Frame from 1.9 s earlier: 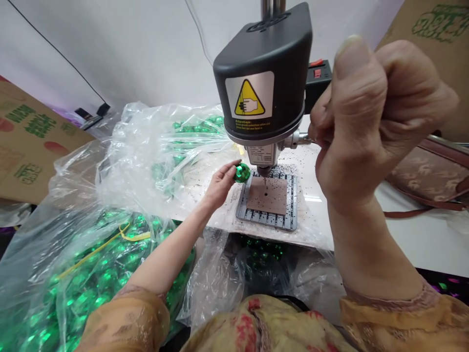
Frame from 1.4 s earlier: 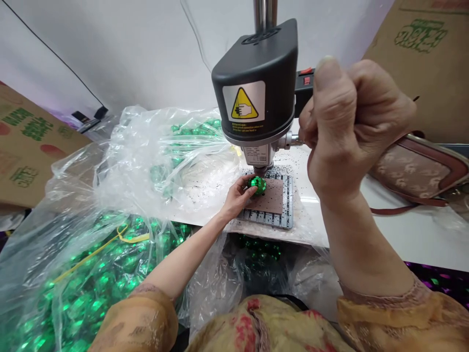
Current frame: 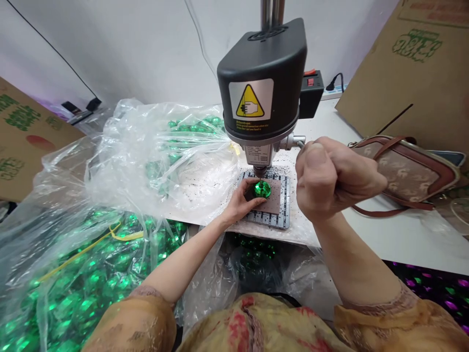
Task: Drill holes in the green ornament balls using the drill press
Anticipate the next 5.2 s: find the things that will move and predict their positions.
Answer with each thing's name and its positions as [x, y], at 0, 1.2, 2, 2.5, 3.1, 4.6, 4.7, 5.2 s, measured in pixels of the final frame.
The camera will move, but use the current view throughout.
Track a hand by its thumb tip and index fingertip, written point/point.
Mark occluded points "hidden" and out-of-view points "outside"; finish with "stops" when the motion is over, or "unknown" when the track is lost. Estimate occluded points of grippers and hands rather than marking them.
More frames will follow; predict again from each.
drill press feed lever: [300, 145] [294, 144] [289, 142] [292, 136] [298, 139] [298, 147] [299, 148] [300, 151]
green ornament ball: hidden hidden hidden [209, 168] [253, 189] [262, 190] stops
left hand: [267, 199]/[260, 183] [263, 200]/[254, 186] [202, 167]/[208, 163] [211, 160]/[212, 161] [258, 200]/[253, 181] [270, 198]/[260, 182] stops
right hand: [312, 150]/[323, 188] [324, 91]/[336, 151] [320, 103]/[336, 164] [320, 115]/[326, 164] [319, 113]/[332, 165] [304, 161]/[323, 192] [298, 164]/[322, 194] [292, 182]/[317, 202]

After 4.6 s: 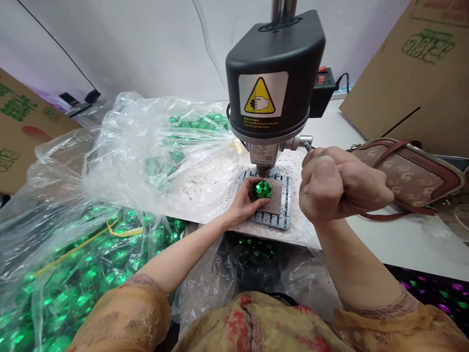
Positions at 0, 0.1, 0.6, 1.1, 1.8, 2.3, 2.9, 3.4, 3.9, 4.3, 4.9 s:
drill press feed lever: [308, 147] [308, 148] [308, 151] [306, 144] [300, 143] [300, 139] [307, 139] [310, 139] [309, 145] [309, 148] [310, 154]
green ornament ball: [263, 190] [263, 190] [263, 190] [256, 203] hidden hidden hidden hidden hidden hidden hidden
green ornament ball: hidden hidden hidden hidden hidden hidden [253, 184] [264, 190] stops
left hand: [272, 198]/[261, 181] [271, 198]/[261, 181] [271, 199]/[261, 181] [266, 212]/[254, 194] [193, 170]/[198, 166] unknown
right hand: [314, 161]/[331, 194] [307, 164]/[330, 196] [299, 183]/[324, 204] [340, 80]/[356, 149] [345, 108]/[329, 152] [343, 99]/[340, 165] [342, 107]/[345, 166] [341, 111]/[345, 167] [324, 152]/[331, 190] [308, 172]/[329, 198] [299, 186]/[320, 209]

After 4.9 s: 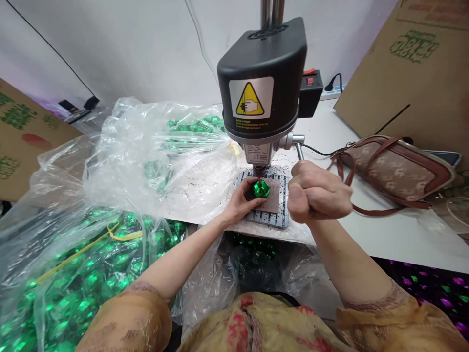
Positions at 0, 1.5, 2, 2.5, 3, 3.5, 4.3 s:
drill press feed lever: [300, 154] [294, 140] [295, 141] [301, 140] [301, 138] [301, 143] [299, 151]
green ornament ball: hidden hidden [229, 175] [252, 185] [261, 189] stops
right hand: [291, 183]/[313, 205] [332, 78]/[331, 146] [327, 87]/[337, 146] [324, 93]/[337, 151] [327, 91]/[340, 151] [312, 142]/[316, 185] [295, 178]/[314, 199]

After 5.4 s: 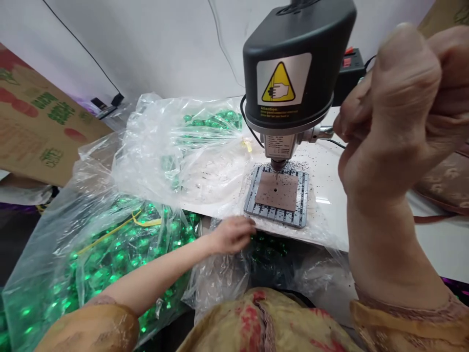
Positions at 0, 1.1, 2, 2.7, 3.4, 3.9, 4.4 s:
drill press feed lever: [328, 131] [330, 130] [340, 124] [341, 124] [339, 123] [334, 133] [330, 140]
green ornament ball: hidden hidden [260, 177] [275, 179] [277, 184] stops

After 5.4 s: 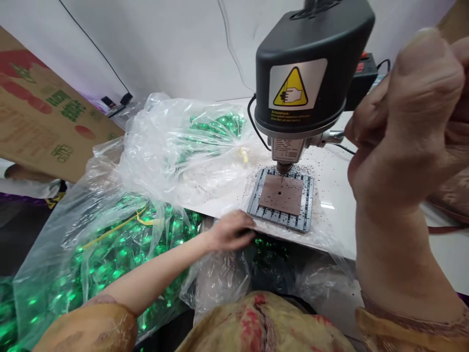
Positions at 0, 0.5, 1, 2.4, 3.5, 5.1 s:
drill press feed lever: [338, 136] hidden hidden [347, 131] [340, 140] hidden
green ornament ball: hidden hidden [207, 166] [281, 187] [281, 188] hidden
left hand: [246, 231]/[253, 223] [197, 165]/[195, 161] [209, 162]/[209, 161] [287, 195]/[279, 178] [288, 198]/[279, 179] [216, 182]/[223, 180]

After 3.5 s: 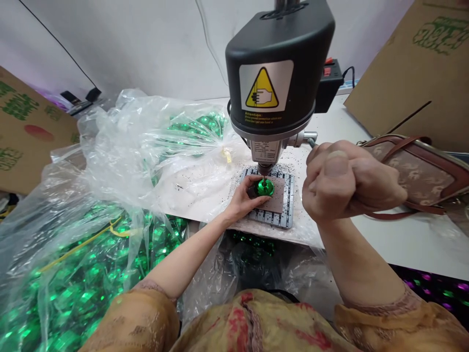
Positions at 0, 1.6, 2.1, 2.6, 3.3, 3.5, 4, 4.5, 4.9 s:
drill press feed lever: [312, 143] hidden hidden hidden [317, 134] [320, 133] [320, 132] [314, 141] [314, 146]
green ornament ball: hidden hidden hidden [190, 172] [254, 183] [258, 183] [265, 187] stops
left hand: [271, 197]/[262, 179] [200, 185]/[207, 183] unknown

